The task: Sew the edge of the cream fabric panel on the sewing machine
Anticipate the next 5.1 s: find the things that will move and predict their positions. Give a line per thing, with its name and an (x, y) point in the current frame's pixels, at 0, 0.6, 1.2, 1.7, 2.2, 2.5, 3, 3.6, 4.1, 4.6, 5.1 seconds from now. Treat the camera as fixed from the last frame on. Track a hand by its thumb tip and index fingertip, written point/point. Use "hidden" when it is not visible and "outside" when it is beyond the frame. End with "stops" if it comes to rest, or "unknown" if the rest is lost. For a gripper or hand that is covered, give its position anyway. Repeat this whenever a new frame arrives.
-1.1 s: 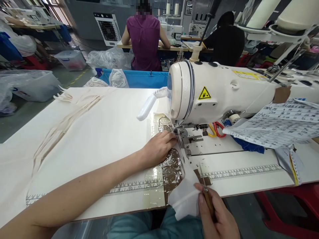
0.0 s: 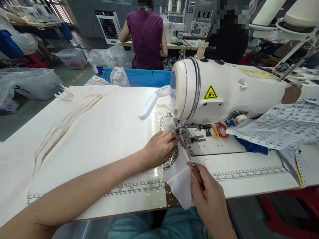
cream fabric panel: (179, 176) (173, 175) (175, 164) (175, 164) (174, 163) (174, 162) (174, 162) (175, 161) stops
wooden-handled awl: (196, 171) (187, 172) (187, 155) (186, 154) (186, 152) stops
left hand: (172, 144)/(178, 141) (175, 143)/(177, 140) (176, 135)/(174, 139) (175, 135)/(174, 138) (176, 136)/(174, 139) (176, 135)/(174, 138) (176, 135)/(174, 138) (173, 135)/(176, 136) (178, 135)/(173, 138) stops
right hand: (193, 173)/(186, 163) (184, 174)/(176, 163) (191, 160)/(187, 152) stops

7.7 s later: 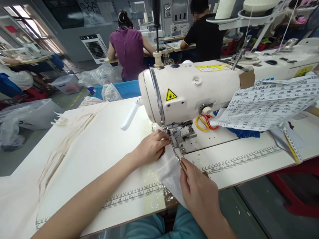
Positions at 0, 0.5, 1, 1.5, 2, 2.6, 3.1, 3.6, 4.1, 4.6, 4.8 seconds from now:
cream fabric panel: (169, 169) (173, 178) (174, 178) (174, 174) (172, 168) (165, 159) (167, 162) (164, 149) (157, 141) (154, 137) (153, 135)
wooden-handled awl: (181, 164) (192, 188) (190, 182) (186, 173) (181, 171) (172, 161) (182, 172) (203, 171) (205, 171) stops
left hand: (163, 143)/(171, 144) (164, 152)/(173, 144) (165, 152)/(172, 141) (168, 155)/(171, 141) (171, 161)/(174, 146) (166, 150)/(170, 140) (170, 155)/(171, 144) (173, 160)/(172, 146) (173, 163)/(173, 148) stops
right hand: (186, 169)/(182, 160) (196, 194)/(188, 183) (196, 187)/(188, 177) (192, 177)/(184, 170) (187, 175)/(179, 167) (180, 164)/(173, 159) (183, 177)/(177, 167) (198, 173)/(195, 168) (199, 172)/(197, 166) (197, 173)/(197, 167) (199, 175)/(198, 167)

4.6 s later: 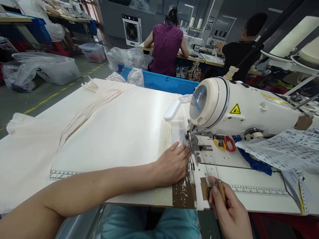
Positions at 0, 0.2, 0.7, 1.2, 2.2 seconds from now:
cream fabric panel: (179, 136) (179, 134) (178, 128) stops
wooden-handled awl: (220, 187) (220, 187) (208, 174) (190, 156) (203, 160)
left hand: (187, 167)/(190, 154) (187, 167)/(189, 154) (186, 156)/(186, 147) (182, 153)/(184, 148) (162, 146)/(167, 140)
right hand: (212, 185)/(208, 179) (212, 188)/(208, 180) (209, 178)/(210, 167) (189, 164)/(185, 158) unknown

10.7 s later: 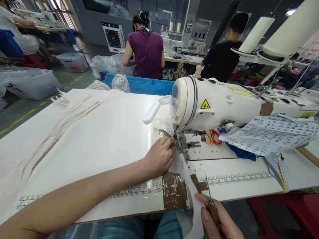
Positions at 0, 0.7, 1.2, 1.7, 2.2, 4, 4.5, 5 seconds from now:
cream fabric panel: (187, 183) (182, 175) (180, 169) (178, 167) (177, 167) (189, 196) (178, 207) (181, 195)
wooden-handled awl: hidden (192, 173) (190, 160) (184, 154) (184, 152) hidden hidden (202, 194)
left hand: (171, 153)/(176, 147) (172, 141)/(172, 144) (174, 141)/(173, 143) (175, 141)/(174, 143) (174, 139)/(172, 142) (170, 152)/(178, 148) (165, 153)/(177, 147) (168, 147)/(178, 147)

